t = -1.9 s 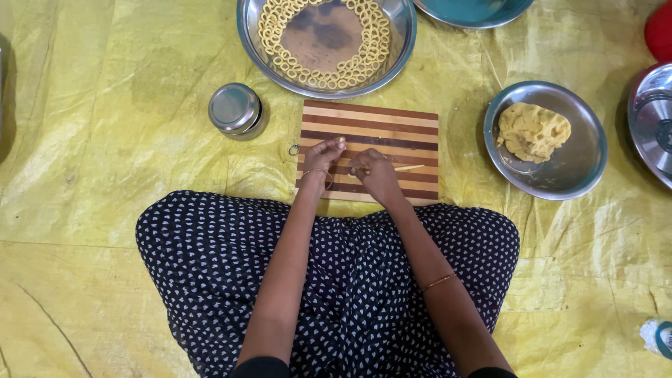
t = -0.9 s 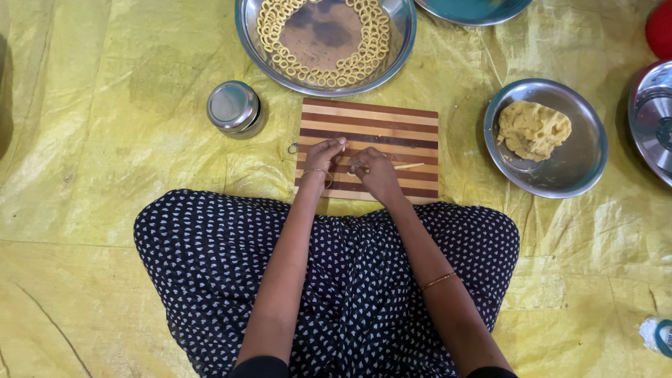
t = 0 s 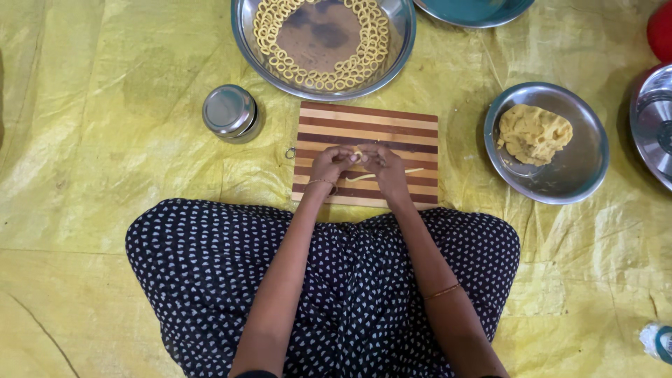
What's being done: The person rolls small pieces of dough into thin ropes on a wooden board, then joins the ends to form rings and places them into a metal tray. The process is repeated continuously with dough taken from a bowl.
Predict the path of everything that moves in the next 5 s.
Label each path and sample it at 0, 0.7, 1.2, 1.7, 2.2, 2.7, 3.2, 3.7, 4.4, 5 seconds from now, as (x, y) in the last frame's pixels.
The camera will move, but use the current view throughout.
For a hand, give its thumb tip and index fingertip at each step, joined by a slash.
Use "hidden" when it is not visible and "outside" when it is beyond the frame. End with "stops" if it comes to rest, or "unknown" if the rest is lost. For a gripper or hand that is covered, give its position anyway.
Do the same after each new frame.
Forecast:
small yellow dough ring: (357, 156) (340, 65) (325, 65) (327, 70) hidden hidden hidden hidden hidden hidden
thin yellow dough rope: (375, 175) (375, 175) (375, 175) (375, 175) (375, 175) (387, 161) (385, 170) (381, 177) (378, 176) (376, 161)
left hand: (356, 159)/(355, 153) (342, 145)/(342, 144) (341, 145)/(341, 141) (340, 145)/(341, 141) (331, 140)/(332, 136) (323, 142)/(324, 138) stops
right hand: (362, 160)/(361, 149) (342, 70)/(340, 61) (328, 64)/(325, 61) (337, 66)/(324, 61) (348, 162)/(349, 143) (333, 143)/(348, 117) (332, 164)/(342, 135) (361, 164)/(370, 136) (354, 159)/(365, 133) (341, 120)/(357, 97)

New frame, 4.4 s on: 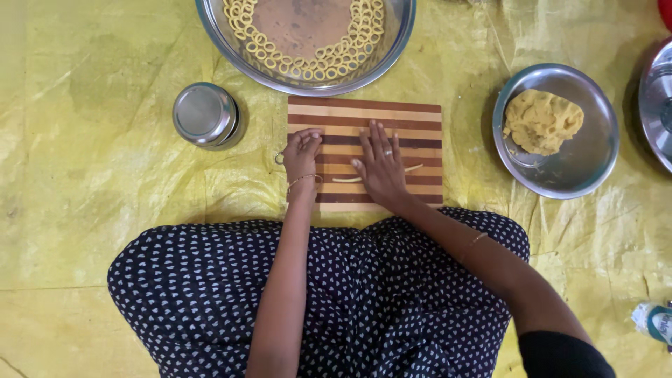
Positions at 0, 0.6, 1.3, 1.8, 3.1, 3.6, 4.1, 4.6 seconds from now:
thin yellow dough rope: (378, 175) (376, 159) (373, 181) (372, 177) (366, 162) (371, 168) (372, 170) (357, 175)
small yellow dough ring: hidden hidden hidden hidden hidden hidden (361, 157) (337, 141)
left hand: (318, 135)/(319, 131) (320, 134)/(320, 131) (323, 138)/(327, 135) (354, 154)/(357, 152) (356, 156)/(354, 150) (359, 160)/(358, 152) (359, 162)/(358, 158) (337, 141)/(336, 139)
right hand: (353, 158)/(364, 127) (337, 114)/(354, 86) (376, 162)/(378, 152) (375, 180)/(376, 176) (369, 168)/(366, 161) (370, 163)/(370, 154) (370, 164)/(370, 152) (357, 180)/(350, 172)

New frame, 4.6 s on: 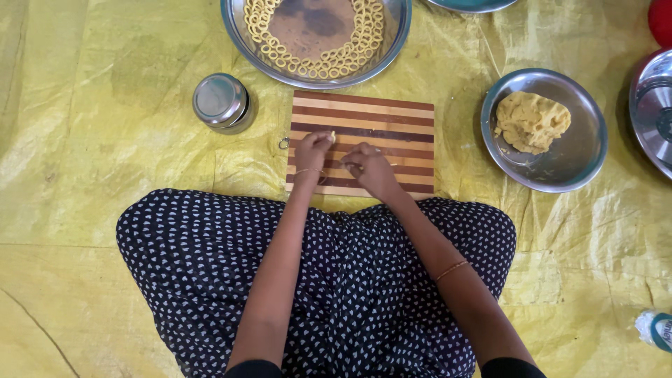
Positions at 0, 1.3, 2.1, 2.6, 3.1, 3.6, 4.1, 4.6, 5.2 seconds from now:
small yellow dough ring: (332, 136) (330, 135) (330, 133) (331, 134) (348, 148) (350, 148) stops
left hand: (332, 136)/(332, 136) (328, 133)/(332, 136) (330, 135)/(332, 135) (334, 139)/(334, 134) (346, 150)/(349, 145) stops
right hand: (348, 169)/(342, 162) (352, 162)/(348, 154) (352, 161)/(348, 154) (352, 161)/(349, 154) (355, 151)/(351, 138) (353, 152)/(352, 140) (354, 153)/(353, 140) (355, 150)/(355, 144) (353, 153)/(354, 146)

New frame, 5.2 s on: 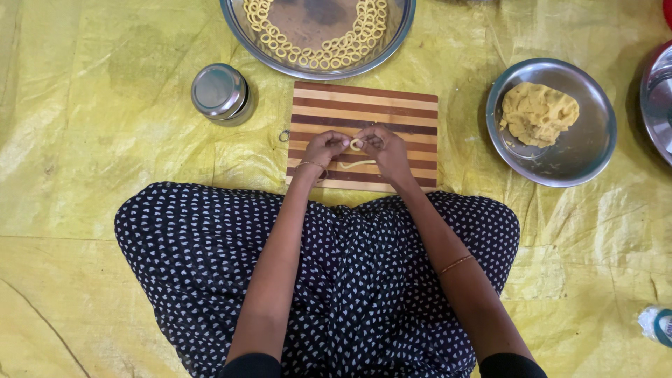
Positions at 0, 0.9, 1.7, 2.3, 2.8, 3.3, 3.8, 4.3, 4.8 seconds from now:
small yellow dough ring: (356, 144) (356, 145) (355, 144) (355, 146) (354, 148) (361, 145) (341, 62) (318, 58) (318, 60)
left hand: (349, 142)/(350, 140) (349, 144)/(352, 142) (349, 146)/(351, 144) (350, 151)/(351, 147) (350, 151)/(351, 148) (347, 145)/(347, 143) (337, 134)/(340, 131) (338, 127)/(339, 122) (335, 126)/(337, 121)
right hand: (357, 144)/(358, 137) (357, 145)/(358, 137) (358, 145)/(358, 136) (357, 148)/(358, 140) (360, 147)/(358, 137) (361, 146)/(365, 138) (344, 59)/(341, 55) (322, 54)/(322, 51) (325, 55)/(322, 54)

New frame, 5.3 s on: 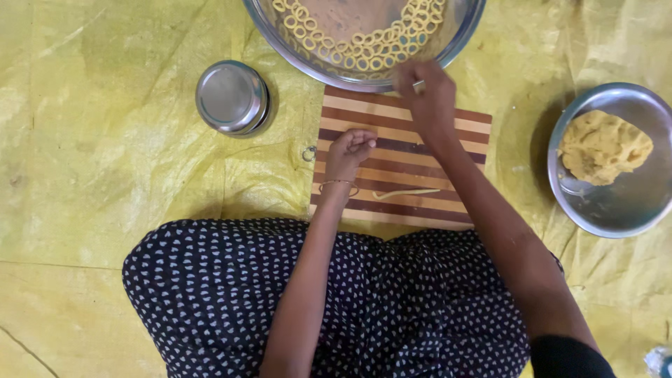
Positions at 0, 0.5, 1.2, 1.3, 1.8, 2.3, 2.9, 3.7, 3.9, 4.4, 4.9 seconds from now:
thin yellow dough rope: (406, 192) (415, 198) (421, 201) (421, 202) (422, 198) (406, 179) (400, 211) (403, 221) (403, 200) (405, 204) (405, 210)
left hand: (373, 144)/(375, 137) (377, 190)/(383, 189) (382, 188)/(385, 184) (382, 188)/(383, 184) (405, 188)/(396, 167) (419, 160)/(409, 116) (422, 228)/(415, 185) (435, 237)/(419, 193) (441, 192)/(423, 150) (447, 209)/(439, 162) (413, 190)/(393, 151)
right hand: (401, 81)/(405, 77) (436, 198)/(437, 184) (446, 198)/(447, 190) (444, 197)/(444, 191) (455, 148)/(456, 147) (462, 131)/(460, 131) (466, 129)/(462, 129) (465, 133)/(460, 132) stops

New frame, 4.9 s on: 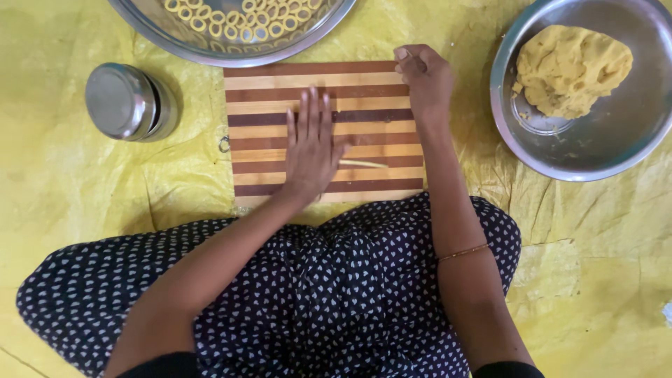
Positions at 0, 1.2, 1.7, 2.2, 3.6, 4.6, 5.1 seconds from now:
thin yellow dough rope: (341, 162) (346, 134) (352, 158) (349, 158) (350, 162) (350, 173) (354, 124)
left hand: (355, 136)/(325, 92) (362, 75)/(327, 29) (372, 135)/(344, 90) (374, 130)/(348, 83) (356, 157)/(330, 108) (364, 176)/(347, 128) (374, 69)/(337, 24)
right hand: (402, 52)/(399, 52) (397, 54)/(394, 56) (396, 53)/(395, 55) (399, 51)/(396, 54) (416, 48)/(409, 50) stops

